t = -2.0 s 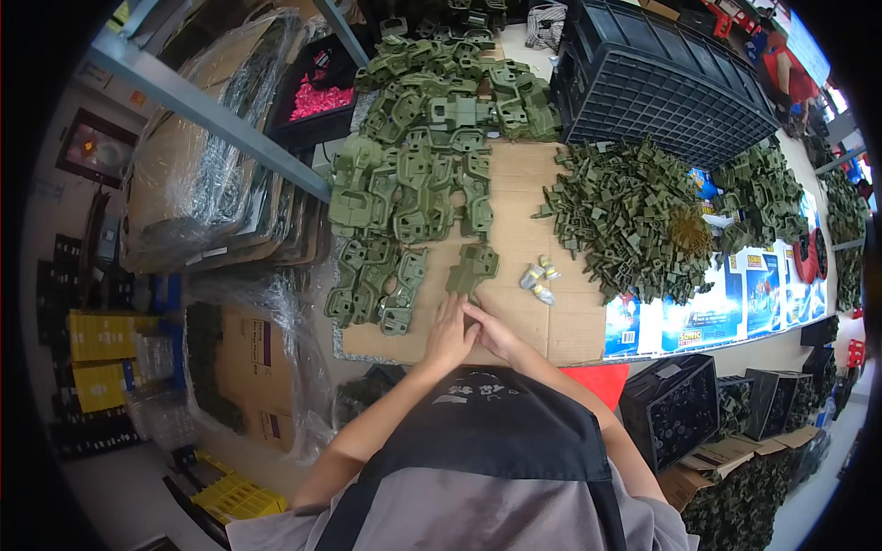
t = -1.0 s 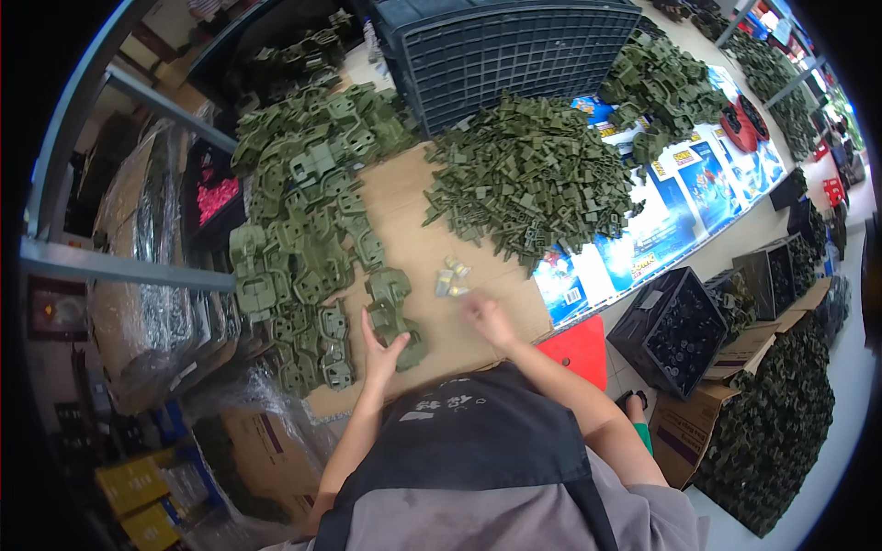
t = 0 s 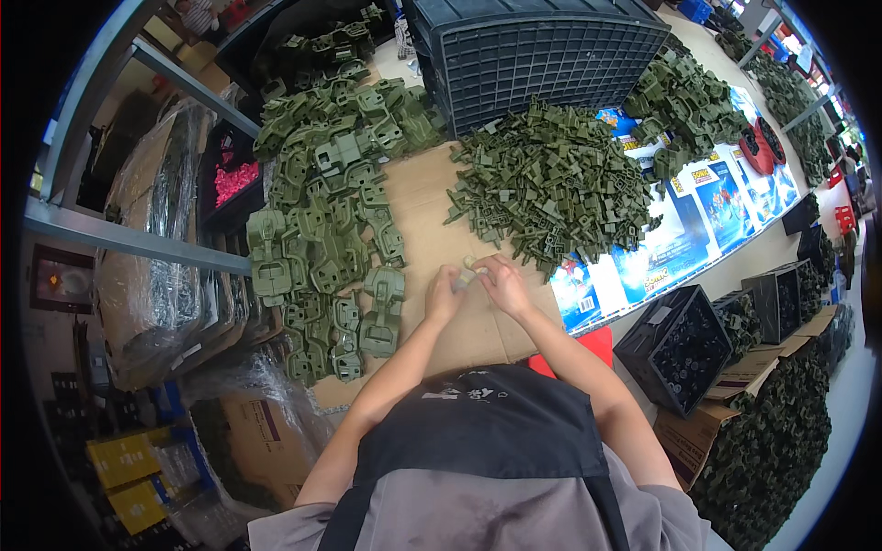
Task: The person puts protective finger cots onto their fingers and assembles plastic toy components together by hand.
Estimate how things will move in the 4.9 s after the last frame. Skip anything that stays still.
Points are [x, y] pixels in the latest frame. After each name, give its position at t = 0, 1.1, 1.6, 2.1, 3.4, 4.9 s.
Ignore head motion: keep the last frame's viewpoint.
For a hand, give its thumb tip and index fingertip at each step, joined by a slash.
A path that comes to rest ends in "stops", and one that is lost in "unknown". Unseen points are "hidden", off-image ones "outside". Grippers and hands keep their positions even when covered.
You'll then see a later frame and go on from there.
grey finger cot with yellow band: [464, 280] [485, 299] [458, 296] [465, 293] [438, 311] [446, 301]
left hand: [458, 289]/[451, 273] [480, 304]/[474, 298] [463, 302]/[460, 291] [476, 302]/[472, 273] [441, 304]/[452, 290] [449, 294]/[450, 283]
right hand: [482, 274]/[480, 258] [490, 295]/[490, 296] [468, 308]/[470, 301] [469, 315]/[471, 308] [448, 332]/[450, 328] [481, 291]/[480, 286]

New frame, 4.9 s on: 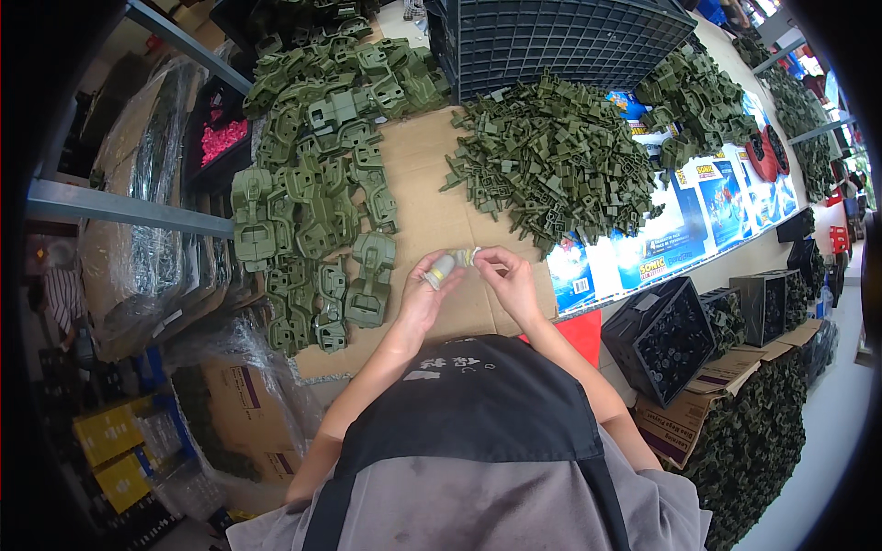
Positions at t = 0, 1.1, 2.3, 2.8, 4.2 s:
grey finger cot with yellow band: [440, 270] [418, 258] [475, 288] [466, 292] hidden
grey finger cot with yellow band: [464, 256] [443, 253] [447, 214] stops
left hand: [444, 262]/[446, 251] [423, 252]/[423, 245] [481, 282]/[477, 269] [468, 291]/[473, 281] [441, 257]/[436, 257]
right hand: [478, 263]/[478, 257] [544, 254]/[546, 252] [496, 277]/[504, 264] [490, 288]/[492, 280] unknown

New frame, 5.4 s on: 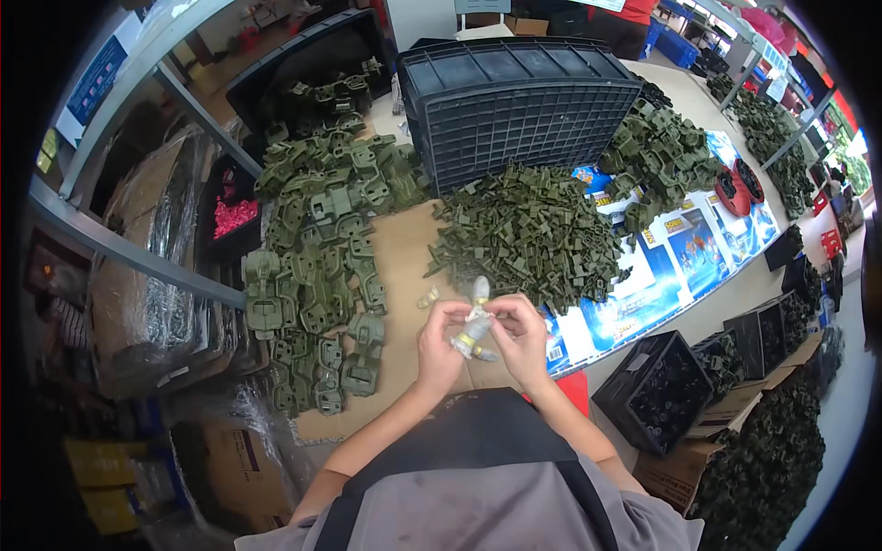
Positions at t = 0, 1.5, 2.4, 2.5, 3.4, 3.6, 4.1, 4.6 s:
grey finger cot with yellow band: [471, 332] [445, 353] [449, 359] [445, 360] [456, 355] [462, 345] [467, 368] [463, 354]
grey finger cot with yellow band: [480, 292] hidden [442, 322] [445, 323] [459, 316] [463, 320] [475, 331] [459, 315]
left hand: [482, 326]/[465, 307] [454, 348]/[451, 338] [450, 351]/[451, 342] [451, 354]/[452, 345] [463, 353]/[461, 339] [462, 342]/[462, 328] [469, 357]/[463, 355] [468, 344]/[472, 337]
right hand: [488, 317]/[493, 312] [473, 335]/[469, 317] [450, 322]/[443, 311] [452, 324]/[444, 313] [460, 323]/[466, 310] [467, 308]/[457, 296] [472, 329]/[480, 312] [474, 330]/[473, 310]

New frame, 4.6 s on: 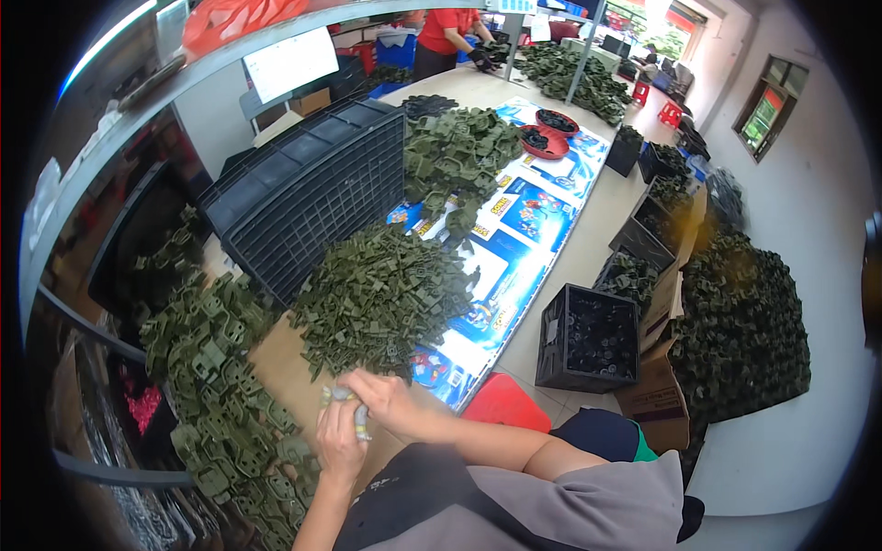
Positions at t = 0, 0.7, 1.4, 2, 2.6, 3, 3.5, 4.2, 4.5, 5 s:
grey finger cot with yellow band: [361, 423] [375, 416] [373, 416] [369, 426] [375, 435] [336, 423] [346, 415] [330, 409] [355, 419] [348, 434]
grey finger cot with yellow band: [339, 394] [364, 375] [359, 384] [364, 382] [364, 398] [362, 412] [369, 409] [351, 404] hidden hidden
left hand: [361, 413]/[358, 405] [373, 409]/[360, 396] [368, 408]/[362, 400] [371, 417]/[360, 403] [374, 423]/[361, 424] [349, 410]/[350, 399] [338, 402]/[340, 403] [327, 399]/[333, 388] [350, 411]/[344, 412] [351, 424]/[350, 417]
right hand: [359, 399]/[345, 384] [353, 379]/[333, 384] [373, 383]/[357, 368] [357, 383]/[338, 389] [360, 399]/[353, 383] [348, 415]/[339, 387] [361, 410]/[350, 398] [354, 403]/[348, 393] [357, 397]/[359, 391] [356, 409]/[343, 400]

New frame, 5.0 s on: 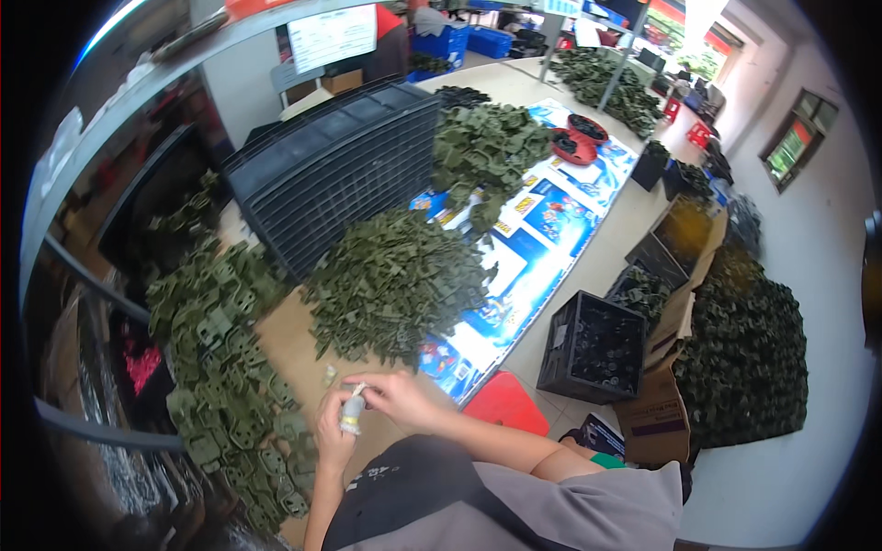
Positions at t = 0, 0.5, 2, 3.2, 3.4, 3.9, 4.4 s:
grey finger cot with yellow band: [351, 415] [370, 418] [384, 428] [381, 415] [385, 429] [380, 417] [349, 425]
grey finger cot with yellow band: hidden hidden [370, 390] [373, 380] [373, 388] [376, 402] [380, 417]
left hand: [355, 405]/[355, 398] [371, 410]/[368, 403] [385, 417]/[376, 417] [374, 409]/[366, 398] [380, 416]/[373, 412] [375, 412]/[371, 404] [355, 410]/[371, 404]
right hand: [363, 390]/[350, 380] [377, 393]/[365, 377] [366, 389]/[359, 378] [364, 383]/[346, 374] [360, 396]/[354, 377] [383, 380]/[361, 360] [363, 408]/[353, 343]

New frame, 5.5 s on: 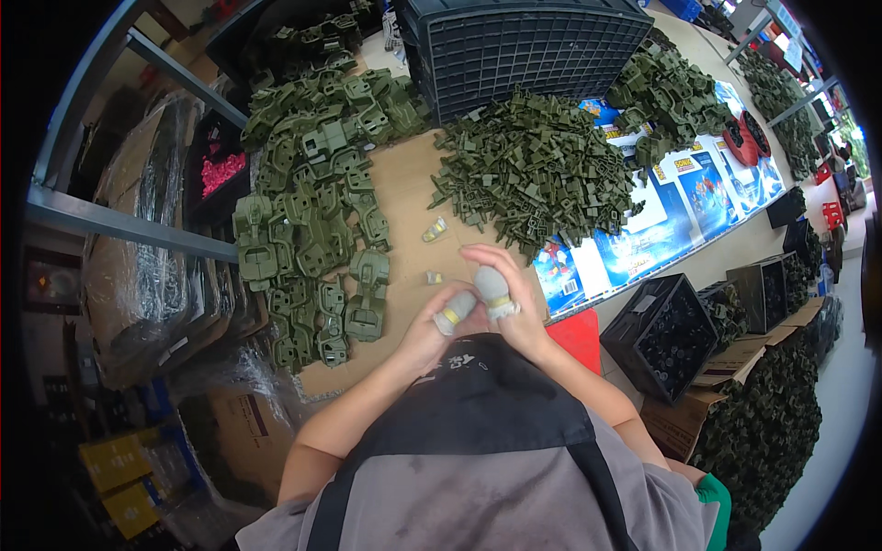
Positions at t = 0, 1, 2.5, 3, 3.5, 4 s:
grey finger cot with yellow band: [453, 313] [463, 263] [446, 300] [439, 302] [446, 318] [433, 295]
grey finger cot with yellow band: [495, 292] [523, 230] [504, 320] [503, 315] [494, 316] [512, 334]
grey finger cot with yellow band: hidden [499, 285] [472, 288] [462, 288] [470, 298] [463, 290]
left hand: [467, 300]/[479, 289] [471, 261]/[476, 250] [464, 291]/[472, 275] [456, 291]/[460, 278] [458, 311]/[461, 294] [433, 277]/[465, 287]
right hand: [476, 288]/[468, 255] [518, 228]/[519, 208] [488, 308]/[498, 287] [490, 299]/[494, 283] [486, 303]/[491, 281] [495, 323]/[494, 309]

